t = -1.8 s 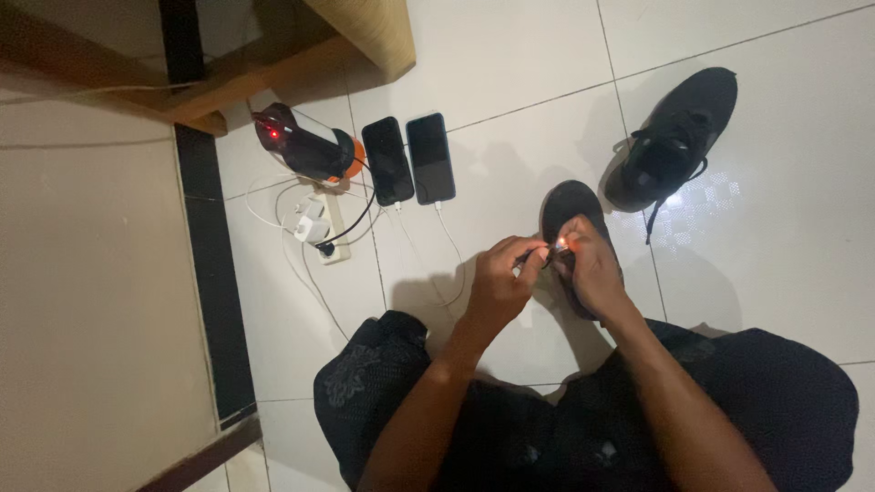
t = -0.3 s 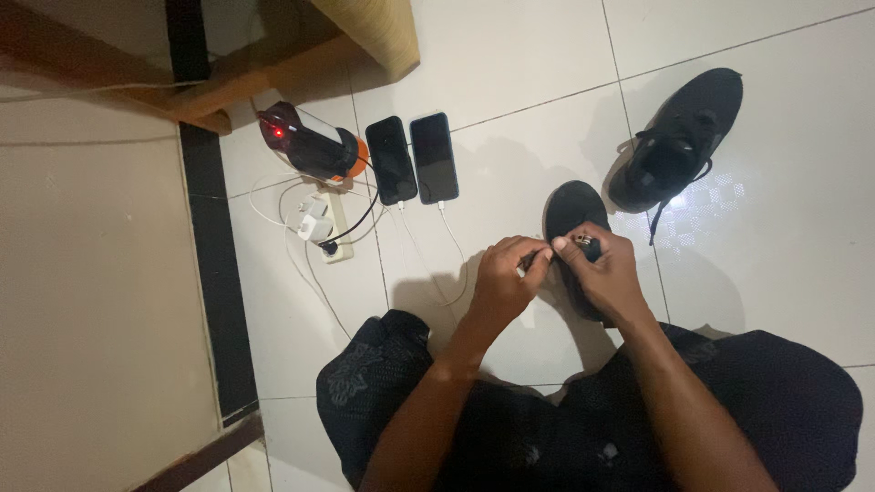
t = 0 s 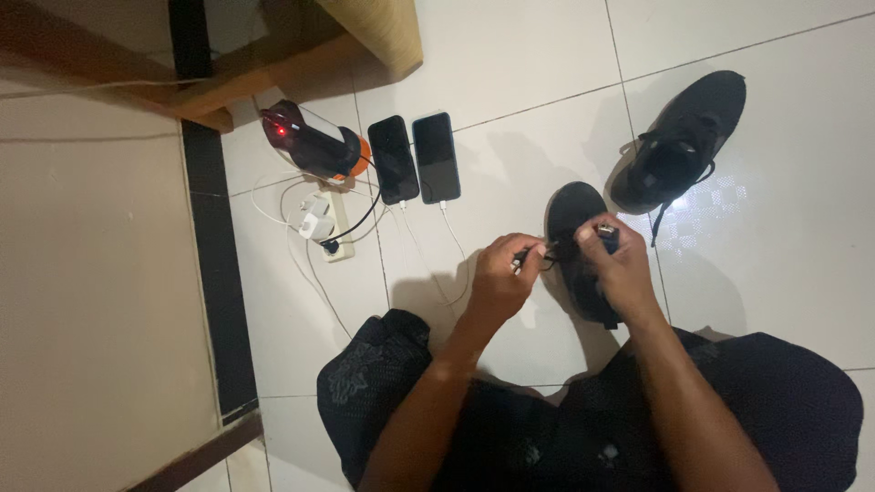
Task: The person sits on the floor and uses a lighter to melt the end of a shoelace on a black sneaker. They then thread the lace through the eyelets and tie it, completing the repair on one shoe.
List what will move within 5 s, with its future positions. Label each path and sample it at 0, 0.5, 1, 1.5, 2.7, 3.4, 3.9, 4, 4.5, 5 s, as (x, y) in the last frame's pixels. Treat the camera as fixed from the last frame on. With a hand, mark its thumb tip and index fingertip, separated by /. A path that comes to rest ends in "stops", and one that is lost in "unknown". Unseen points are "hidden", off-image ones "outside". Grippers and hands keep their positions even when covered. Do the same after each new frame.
blue lighter: (607, 236) (569, 255) (569, 257) (570, 252) (588, 239) (600, 238) (584, 243) (586, 242) (573, 254) (566, 257)
right hand: (580, 230)/(578, 242) (578, 233)/(570, 246) (578, 236)/(565, 239) (582, 226)/(559, 240) (556, 248)/(555, 246) (570, 234)/(569, 242) (554, 247)/(551, 247) (556, 245)/(552, 247) (586, 225)/(570, 244) (575, 238)/(567, 246)

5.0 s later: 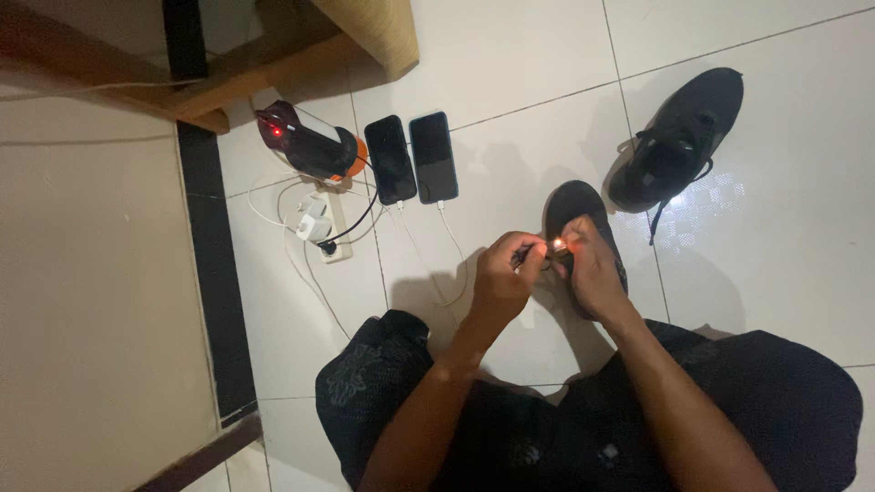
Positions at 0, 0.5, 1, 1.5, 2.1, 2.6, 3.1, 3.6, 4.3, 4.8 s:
blue lighter: (565, 257) (572, 254) (594, 242) (597, 246) (595, 243) (589, 238) (585, 241) (578, 248) (568, 256) (572, 257)
left hand: (541, 247)/(540, 244) (540, 247)/(540, 246) (551, 253)/(552, 254) (553, 256)/(559, 260) (546, 259)/(547, 260) (542, 257)/(544, 251) (547, 250)/(547, 246) (535, 248)/(536, 242) (545, 253)/(544, 248) (545, 254)/(548, 254)

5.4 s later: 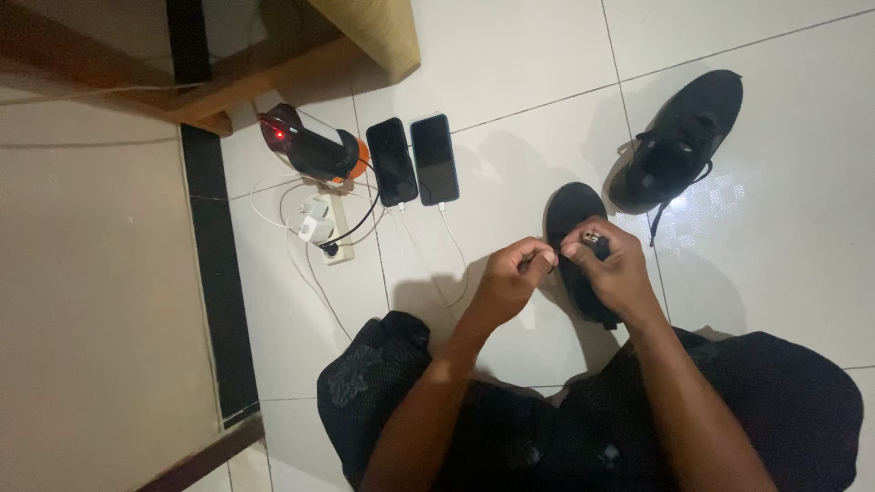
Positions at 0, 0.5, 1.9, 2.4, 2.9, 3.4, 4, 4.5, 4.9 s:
blue lighter: (596, 243) (597, 244) (574, 256) (574, 259) (595, 243) (600, 254) (602, 250) (694, 301) (781, 350)
black shoelace: (555, 257) (554, 258) (554, 254) (556, 254) (555, 255) (558, 258) (561, 260) (517, 257) (515, 284)
left hand: (551, 257)/(556, 262) (548, 258)/(550, 260) (543, 252)/(544, 246) (547, 255)/(545, 250) (551, 255)/(550, 256) (549, 264)/(555, 274) (553, 260)/(557, 271) (488, 236)/(493, 229) (465, 233)/(464, 219)
right hand: (564, 246)/(566, 246) (565, 243)/(569, 244) (587, 232)/(574, 241) (580, 233)/(569, 246) (564, 243)/(565, 248) (561, 254)/(564, 255) (566, 247)/(569, 249) (688, 207)/(726, 196) (656, 227)/(679, 210)

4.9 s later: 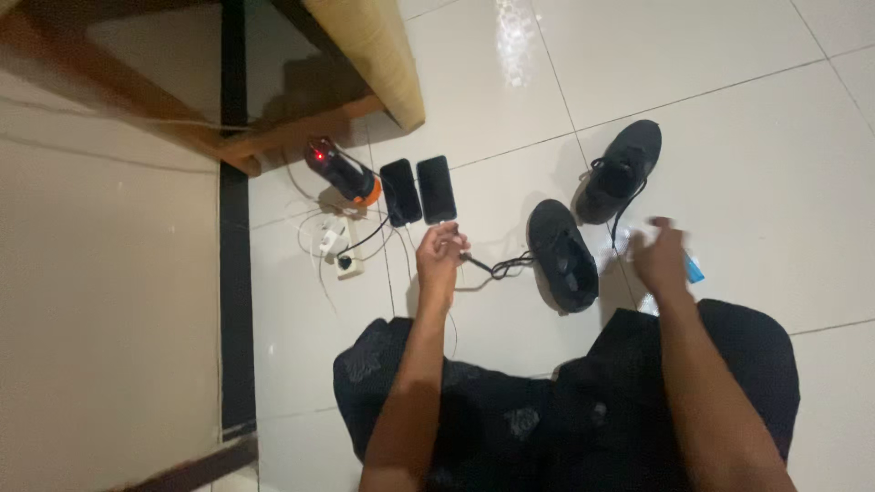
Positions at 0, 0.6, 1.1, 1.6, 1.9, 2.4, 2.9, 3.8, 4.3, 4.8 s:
black sneaker: (562, 256) (539, 282) (557, 307) (557, 307) (558, 301) (546, 299) stops
black shoelace: (500, 267) (485, 258) (493, 271) (491, 278) (488, 279) (488, 279) (488, 279) (508, 260) (491, 256) (514, 242)
left hand: (458, 236)/(457, 223) (469, 219)/(469, 212) (450, 216)/(450, 211) (453, 228)/(434, 214) (544, 287)/(529, 283) (526, 267)/(523, 267) (538, 322)/(511, 270) (503, 262)/(501, 246) (531, 271)/(521, 286) (525, 271)/(535, 256)
right hand: (627, 233)/(647, 219) (554, 291)/(535, 266) (564, 231)/(559, 230) (681, 191)/(682, 188) (569, 257)/(576, 212) (562, 306)/(548, 270) (554, 317)/(551, 301) (556, 269)/(546, 259) (559, 263)/(570, 237) (546, 277)/(541, 263)

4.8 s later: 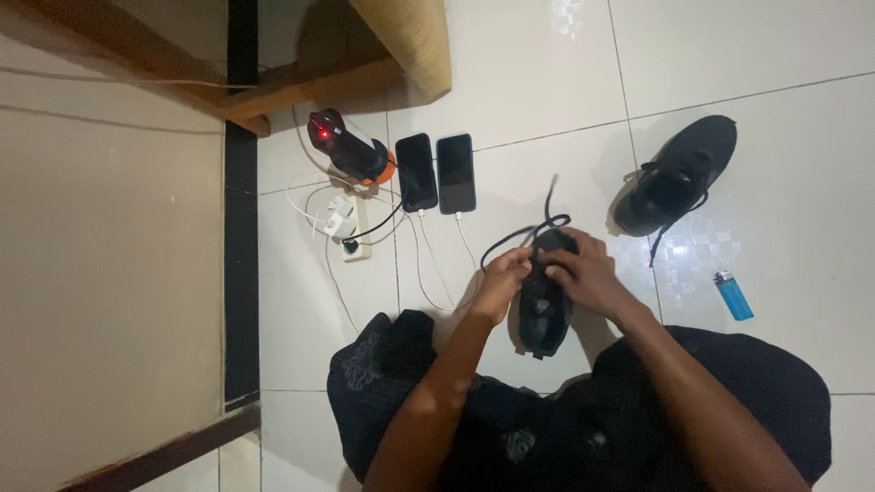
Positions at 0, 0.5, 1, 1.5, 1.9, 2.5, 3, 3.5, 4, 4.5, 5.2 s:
black sneaker: (545, 292) (550, 289) (550, 274) (547, 278) (543, 280) (543, 288) (544, 287) (533, 282) (531, 276) stops
black shoelace: (526, 232) (502, 246) (626, 236) (684, 238) (516, 241) (506, 246) (508, 244) (504, 242) (506, 233) (524, 206) (529, 205)
left hand: (529, 268)/(540, 255) (527, 314)/(523, 285) (539, 297)/(526, 287) (531, 302)/(532, 290) (530, 299)/(533, 287) (535, 281)/(533, 275) (529, 278)/(530, 268) (529, 302)/(528, 291) (518, 295)/(523, 292) (513, 290)/(524, 289) (515, 287)/(523, 289)
right hand: (551, 276)/(546, 262) (578, 230)/(567, 244) (736, 172)/(723, 169) (844, 177)/(816, 162) (572, 262)/(563, 256) (551, 284)/(542, 272) (543, 280)/(539, 274) (548, 285)/(544, 280) (544, 286)/(541, 283) stops

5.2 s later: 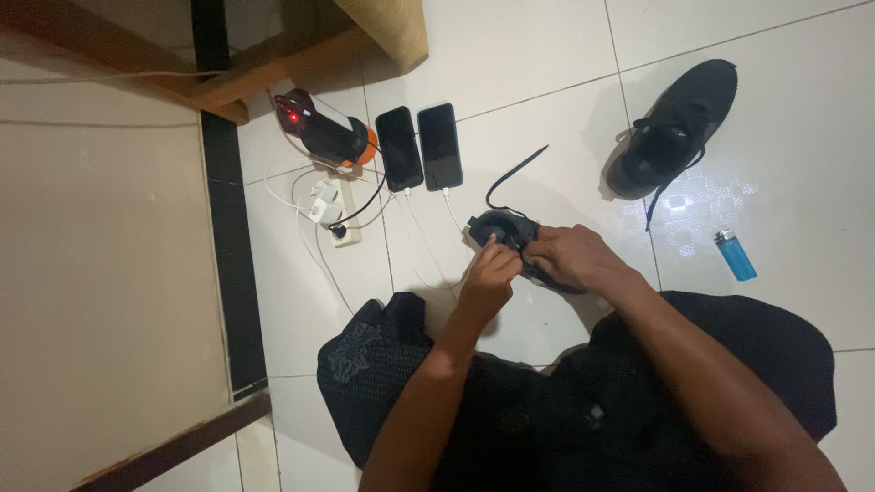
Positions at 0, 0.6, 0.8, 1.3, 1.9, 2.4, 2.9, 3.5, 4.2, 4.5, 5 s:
left hand: (509, 264)/(517, 265) (517, 264)/(507, 269) (519, 268)/(518, 271) (515, 265)/(519, 268) (515, 263)/(517, 266) (515, 265)/(518, 265) (518, 265)/(519, 268) (517, 265)/(519, 274) (516, 254)/(516, 238) (523, 261)/(520, 251) (533, 263)/(533, 255)
right hand: (534, 262)/(533, 262) (535, 259)/(529, 255) (534, 260)/(529, 255) (532, 264)/(526, 257) (529, 270)/(525, 257) (532, 274)/(526, 258) (530, 270)/(526, 261) (542, 282)/(547, 225) (542, 258)/(552, 246) (549, 256)/(548, 245) (540, 256)/(548, 256)

